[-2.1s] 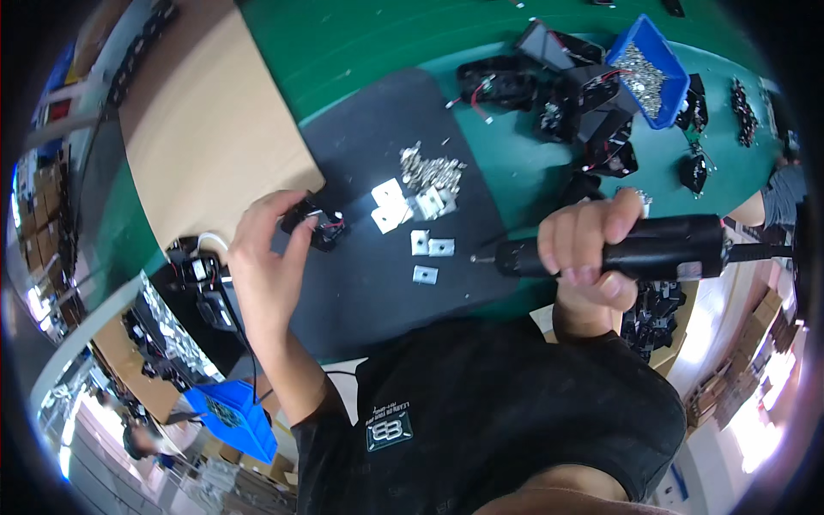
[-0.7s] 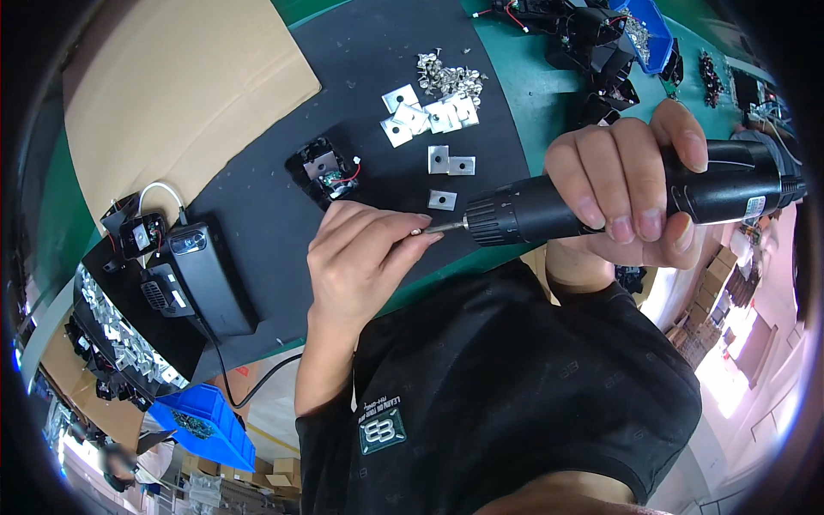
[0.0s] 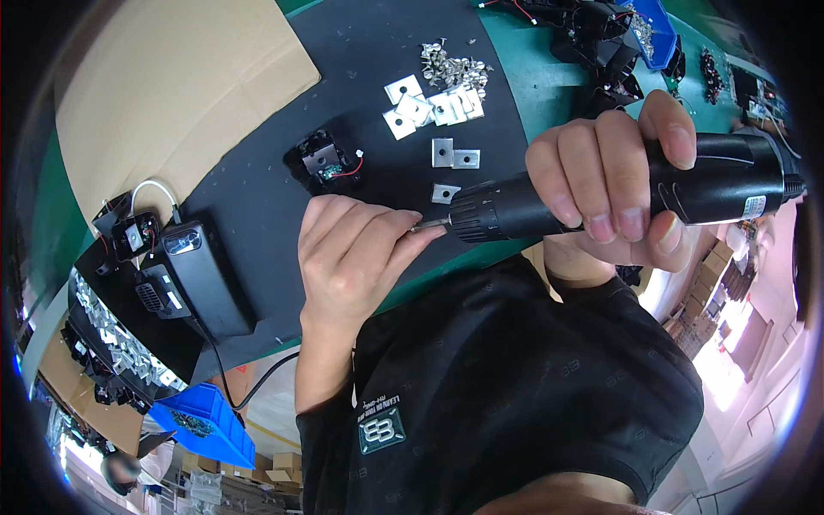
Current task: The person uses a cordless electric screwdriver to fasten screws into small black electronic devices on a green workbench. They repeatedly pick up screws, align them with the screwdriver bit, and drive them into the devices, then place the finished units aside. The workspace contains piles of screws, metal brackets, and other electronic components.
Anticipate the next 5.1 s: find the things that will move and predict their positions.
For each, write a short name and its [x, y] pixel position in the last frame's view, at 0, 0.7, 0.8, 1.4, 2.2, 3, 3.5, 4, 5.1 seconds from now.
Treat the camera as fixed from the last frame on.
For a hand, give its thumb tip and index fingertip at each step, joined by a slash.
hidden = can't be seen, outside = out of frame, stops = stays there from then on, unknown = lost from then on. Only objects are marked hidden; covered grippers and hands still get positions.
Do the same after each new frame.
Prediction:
black electric screwdriver: [618, 191] [610, 204] [611, 204] [611, 225] [555, 173] [525, 156] [517, 195] [668, 153] [689, 175]
black device housing: [323, 161] [323, 161] [323, 161] [323, 161] [358, 182] [357, 183] [354, 187] [120, 184] [124, 178]
metal bracket with hole: [321, 158] [321, 158] [321, 158] [321, 158] [357, 167] [358, 169] [359, 166] [120, 176] [123, 176]
left hand: [431, 231]/[405, 223] [438, 249]/[416, 216] [438, 251]/[417, 216] [441, 247]/[406, 205] [371, 213]/[347, 134] [376, 211]/[355, 135] [378, 207]/[357, 135] [145, 188]/[96, 169] [401, 135]/[387, 119]
right hand: [668, 257]/[692, 162] [657, 285]/[696, 223] [659, 286]/[698, 224] [669, 303]/[710, 249] [571, 242]/[607, 133] [536, 228]/[575, 141] [565, 288]/[631, 211] [671, 190]/[690, 134] [697, 168]/[731, 137]

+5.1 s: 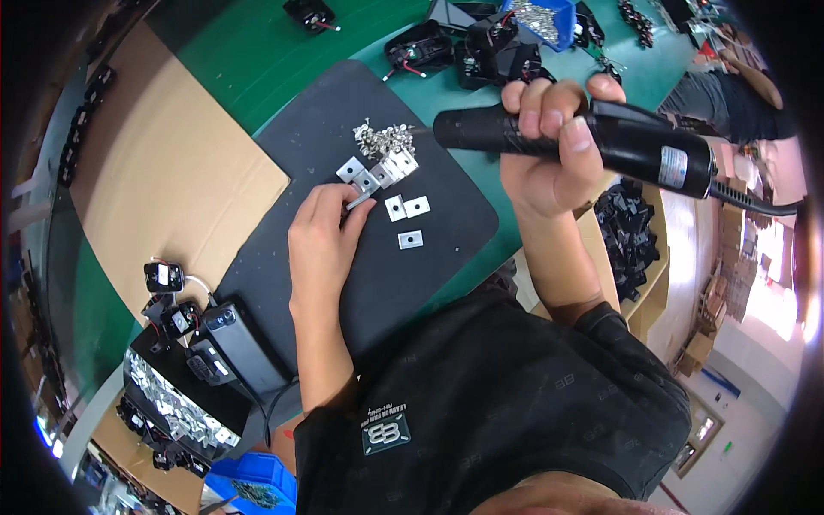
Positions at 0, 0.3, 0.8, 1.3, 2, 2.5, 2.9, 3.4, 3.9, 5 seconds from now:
black electric screwdriver: [573, 136] [620, 171] [575, 117] [579, 88] [489, 88] [466, 124] [459, 132] [404, 148] [372, 153] [472, 55]
black device housing: [310, 13] [310, 13] [310, 13] [293, 31] [314, 223] [309, 218] [304, 214] [304, 214] [312, 222] [190, 236]
metal bracket with hole: [359, 198] [356, 193] [283, 37] [285, 30] hidden hidden hidden [318, 219] [325, 215] [186, 240]
left hand: [365, 204]/[349, 196] [360, 203]/[345, 198] [281, 45]/[268, 46] [284, 30]/[272, 30] [310, 219]/[295, 198] [357, 220]/[337, 203] [361, 230]/[335, 224] [349, 258]/[289, 210] [350, 246]/[304, 200] [216, 254]/[161, 237]
right hand: [573, 127]/[603, 74] [632, 173]/[668, 126] [576, 131]/[589, 83] [581, 115]/[588, 71] [562, 90]/[547, 12] [558, 131]/[537, 29] [541, 153]/[520, 45] [439, 187]/[425, 93] [369, 200]/[366, 120] [454, 64]/outside

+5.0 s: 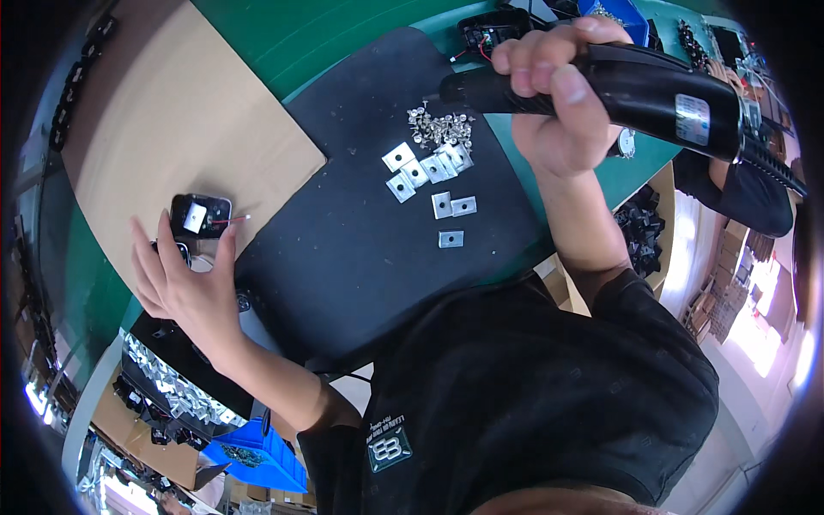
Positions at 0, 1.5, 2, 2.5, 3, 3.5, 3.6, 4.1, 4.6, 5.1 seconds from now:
black electric screwdriver: [592, 90] [628, 140] [642, 140] [621, 123] [620, 203] [606, 243] [603, 245] [601, 244] [599, 249] [574, 255]
black device housing: [201, 215] [195, 231] stops
black device housing: outside outside outside [350, 194] [352, 207] [354, 221] stops
metal bracket with hole: hidden [357, 8] outside [373, 14] [362, 99] [355, 212] stops
left hand: [228, 230]/[165, 214] [357, 12]/[334, 17] outside [325, 192]/[310, 172] [396, 209]/[388, 182] [412, 239]/[390, 229] [412, 242]/[388, 234] [411, 248]/[383, 236] [413, 249]/[389, 234] [402, 250]/[382, 247]
right hand: [567, 90]/[586, 16] [583, 188]/[619, 119] [612, 187]/[640, 128] [610, 142]/[645, 89] [679, 256]/[716, 179] [682, 300]/[721, 225] [681, 299]/[718, 226] [680, 301]/[717, 227] [671, 310]/[709, 233] [638, 315]/[684, 233]

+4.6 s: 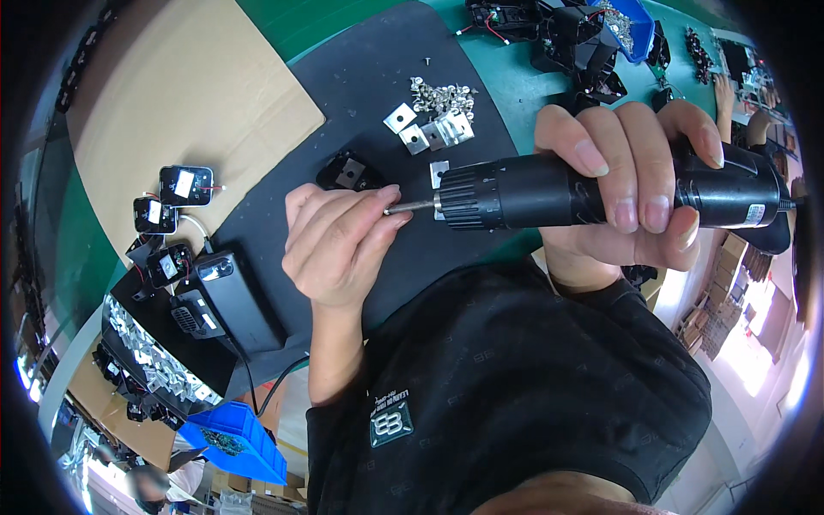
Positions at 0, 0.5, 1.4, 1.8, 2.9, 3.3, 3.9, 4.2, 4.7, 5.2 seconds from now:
black electric screwdriver: [608, 189] [583, 189] [518, 168] [497, 177] [471, 355] [490, 340] [537, 355] [654, 340] [631, 90] [604, 65]
black device housing: [349, 174] [349, 174] [361, 184] [360, 183] [196, 169] [191, 179] [205, 163] stops
black device housing: [500, 15] [500, 15] [500, 15] [500, 15] [500, 15] [500, 15] [502, 16] [426, 20] [332, 165] hidden
metal bracket with hole: [350, 173] [350, 173] [354, 177] [356, 173] hidden hidden [202, 158] stops
left hand: [406, 213]/[382, 194] [395, 216]/[373, 207] [381, 210]/[339, 140] [381, 209]/[342, 137] [198, 183]/[181, 126] [198, 192]/[178, 132] [497, 25]/outside [445, 27]/outside [361, 154]/[327, 135] [389, 130]/[371, 119]
right hand: [691, 256]/[720, 166] [657, 259]/[696, 155] [473, 179]/[519, 93] [442, 215]/[482, 147] [672, 396]/[688, 394] [659, 393]/[680, 391] [668, 397]/[697, 396] [666, 363]/[704, 353] [593, 85]/[633, 35] [569, 51]/[603, 15]

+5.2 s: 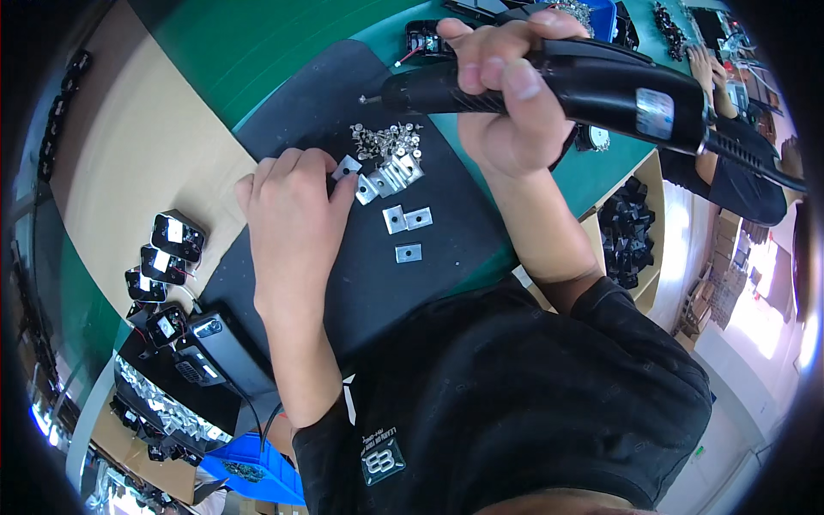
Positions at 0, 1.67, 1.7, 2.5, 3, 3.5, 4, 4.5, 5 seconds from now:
black electric screwdriver: [547, 88] [543, 240] [542, 241] [524, 258] [497, 249] [449, 234] [429, 216] [462, 254] [532, 87]
black device housing: hidden hidden hidden [306, 238] [306, 238] [331, 238] [331, 238] [330, 232] [204, 204]
metal bracket with hole: [346, 169] hidden hidden [307, 236] [307, 236] [326, 227] [327, 225] [323, 223] [198, 197]
left hand: [344, 177]/[325, 168] [360, 255]/[334, 222] [364, 252]/[345, 223] [376, 261]/[343, 261] [370, 270]/[329, 240] [351, 257]/[309, 200] [351, 255]/[318, 197] [347, 251]/[318, 192] [224, 216]/[178, 175]
right hand: [501, 80]/[543, 22] [614, 323]/[672, 238] [614, 327]/[672, 242] [590, 332]/[643, 246] [547, 316]/[571, 242] [447, 299]/[444, 201] [423, 275]/[423, 184] [396, 299]/[412, 257] [505, 103]/[521, 17]

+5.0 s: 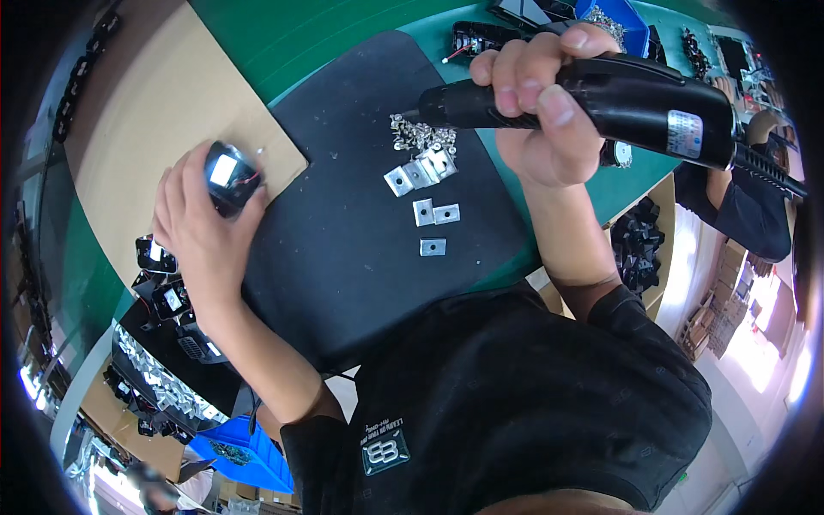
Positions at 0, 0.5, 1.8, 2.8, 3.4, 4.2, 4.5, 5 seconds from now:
black electric screwdriver: [579, 100] [594, 111] [635, 146] [630, 150] [624, 164] [622, 154] [613, 155] [596, 157]
black device housing: [229, 178] [203, 180] stops
black device housing: hidden hidden outside [291, 138] [327, 148] [332, 155] [341, 189] [339, 187]
metal bracket with hole: [223, 170] [204, 181] stops
metal bracket with hole: [398, 182] [398, 182] outside [281, 143] [299, 180] [335, 148] [340, 179] [340, 182]
left hand: [247, 192]/[205, 145] [355, 203]/[351, 161] outside [278, 150]/[268, 146] [291, 189]/[275, 184] [335, 162]/[326, 121] [339, 201]/[320, 159] [336, 200]/[321, 185]
right hand: [552, 111]/[577, 35] [595, 126]/[620, 52] [607, 191]/[629, 136] [613, 195]/[635, 124] [617, 194]/[629, 121] [617, 186]/[626, 113] [621, 197]/[631, 127] [604, 185]/[614, 110]

